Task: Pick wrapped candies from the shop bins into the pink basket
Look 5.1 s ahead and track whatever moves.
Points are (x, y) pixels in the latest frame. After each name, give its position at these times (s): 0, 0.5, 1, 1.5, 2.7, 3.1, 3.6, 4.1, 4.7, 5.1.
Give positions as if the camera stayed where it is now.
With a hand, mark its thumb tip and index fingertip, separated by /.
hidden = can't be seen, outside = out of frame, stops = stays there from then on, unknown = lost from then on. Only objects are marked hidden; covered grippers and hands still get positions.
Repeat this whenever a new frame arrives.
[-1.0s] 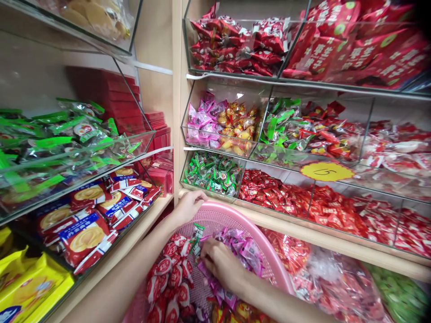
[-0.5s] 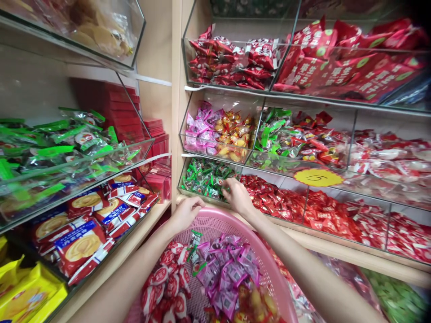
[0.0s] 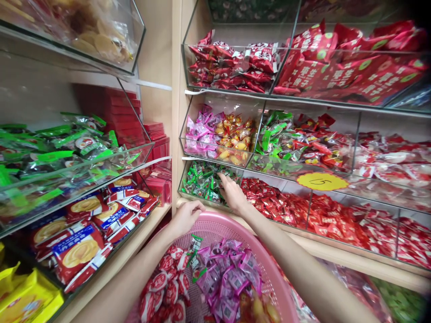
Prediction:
green-edged candy packet with red and white logo: hidden (215, 189) (211, 189) (120, 140) hidden hidden hidden hidden hidden hidden
small green and clear wrapped candy: hidden hidden hidden hidden (213, 190) (214, 198) (196, 241) (192, 246) stops
green-edged candy packet with red and white logo: hidden hidden hidden hidden hidden hidden hidden hidden (215, 201) (211, 213)
left hand: (200, 211)/(206, 212) (202, 211)/(206, 213) (202, 211)/(208, 211) (199, 212)/(205, 214) (202, 211)/(206, 213) (198, 211)/(206, 212) (197, 210)/(206, 212) (197, 210)/(205, 213) (202, 205)/(206, 214) (205, 203)/(203, 213)
right hand: (224, 189)/(217, 174) (215, 194)/(216, 178) (209, 199)/(216, 180) (129, 153)/(130, 140) (216, 199)/(213, 192) (214, 204)/(215, 197) (196, 251)/(202, 237) (228, 193)/(226, 194) (224, 203)/(227, 205) (213, 224)/(217, 226)

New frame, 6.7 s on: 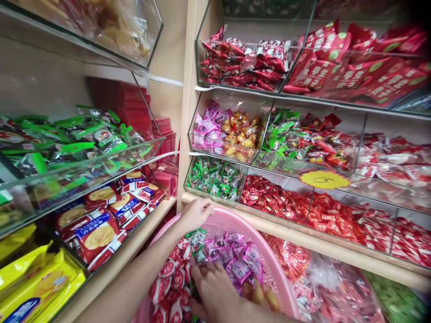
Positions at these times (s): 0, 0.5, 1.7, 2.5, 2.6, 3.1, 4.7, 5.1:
green-edged candy packet with red and white logo: (198, 226) (182, 185) hidden hidden hidden hidden hidden hidden
green-edged clear candy packet: hidden hidden hidden (228, 183) (228, 186) (213, 202) hidden hidden
left hand: (214, 206)/(214, 213) (212, 206)/(214, 213) (216, 201)/(216, 208) (219, 198)/(219, 201) (214, 192)/(219, 202) (205, 190)/(211, 196) (201, 186)/(209, 190) (203, 186)/(210, 193)
right hand: (193, 305)/(193, 277) (182, 188)/(179, 179) (224, 182)/(220, 180) (237, 178)/(230, 177) (236, 182)/(229, 181) (217, 214)/(213, 198) (210, 182)/(209, 185) (214, 188)/(217, 191)

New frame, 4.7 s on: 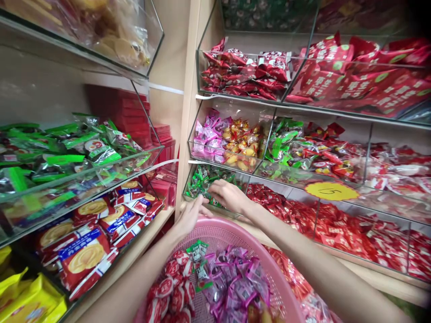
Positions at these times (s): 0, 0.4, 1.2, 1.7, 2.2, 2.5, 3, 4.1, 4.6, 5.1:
small green and clear wrapped candy: hidden hidden (218, 210) (216, 218) (220, 220) (219, 224) (209, 245) stops
small green and clear wrapped candy: hidden hidden hidden hidden hidden hidden hidden hidden (221, 210) (216, 221)
left hand: (202, 196)/(209, 201) (204, 197)/(211, 203) (212, 211)/(214, 206) (209, 210)/(216, 205) (217, 214)/(217, 207) (219, 216)/(219, 209) (216, 209)/(217, 208) (213, 207)/(214, 208) (214, 207)/(216, 209) (217, 210)/(217, 211)
right hand: (211, 192)/(210, 195) (215, 198)/(217, 202) (229, 216)/(222, 214) (228, 237)/(216, 229) (216, 230)/(221, 212) (215, 230)/(219, 230) (208, 249)/(214, 248) (236, 188)/(238, 193) (226, 212)/(228, 216) (217, 231)/(217, 229)

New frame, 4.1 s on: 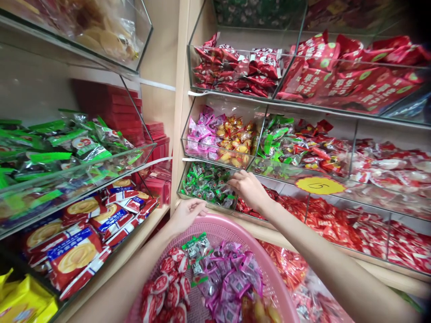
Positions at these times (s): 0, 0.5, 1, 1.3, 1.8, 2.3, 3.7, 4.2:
small green and clear wrapped candy: hidden (214, 206) (209, 218) (209, 220) (198, 272) (195, 269) stops
left hand: (207, 204)/(208, 205) (208, 204)/(210, 206) (210, 207)/(211, 208) (212, 211)/(213, 213) (207, 203)/(209, 209) (206, 203)/(208, 210) (205, 202)/(209, 204) (206, 205)/(209, 202)
right hand: (230, 185)/(231, 190) (219, 209)/(222, 213) (211, 227)/(211, 226) (209, 222)/(211, 216) (201, 286)/(209, 281) (194, 284)/(201, 278) (215, 220)/(214, 220) (212, 219)/(215, 212)

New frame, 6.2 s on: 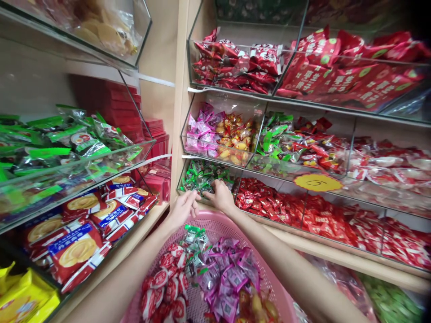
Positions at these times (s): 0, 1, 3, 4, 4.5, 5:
small green and clear wrapped candy: hidden (212, 210) (202, 233) (202, 233) (202, 233) hidden
green-edged candy packet with red and white logo: hidden hidden hidden (219, 206) (217, 216) (216, 205)
left hand: (198, 192)/(201, 200) (207, 197)/(207, 205) (208, 211)/(203, 220) (213, 204)/(208, 211) stops
right hand: (207, 191)/(211, 189) (217, 206)/(215, 212) (234, 177)/(233, 178) (230, 205)/(227, 211) (218, 225)/(215, 211) (217, 215)/(214, 204)

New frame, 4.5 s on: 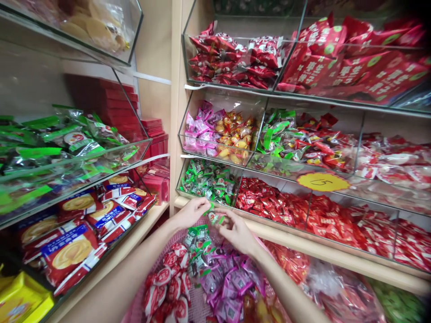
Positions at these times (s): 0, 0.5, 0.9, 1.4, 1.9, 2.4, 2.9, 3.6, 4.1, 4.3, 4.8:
green-edged candy packet with red and white logo: (215, 217) (215, 206) hidden hidden hidden hidden hidden hidden hidden hidden hidden
green-edged candy packet with red and white logo: hidden hidden hidden hidden hidden (215, 192) (214, 205) (197, 188) hidden hidden hidden
right hand: (216, 226)/(214, 212) (215, 216)/(213, 205) unknown

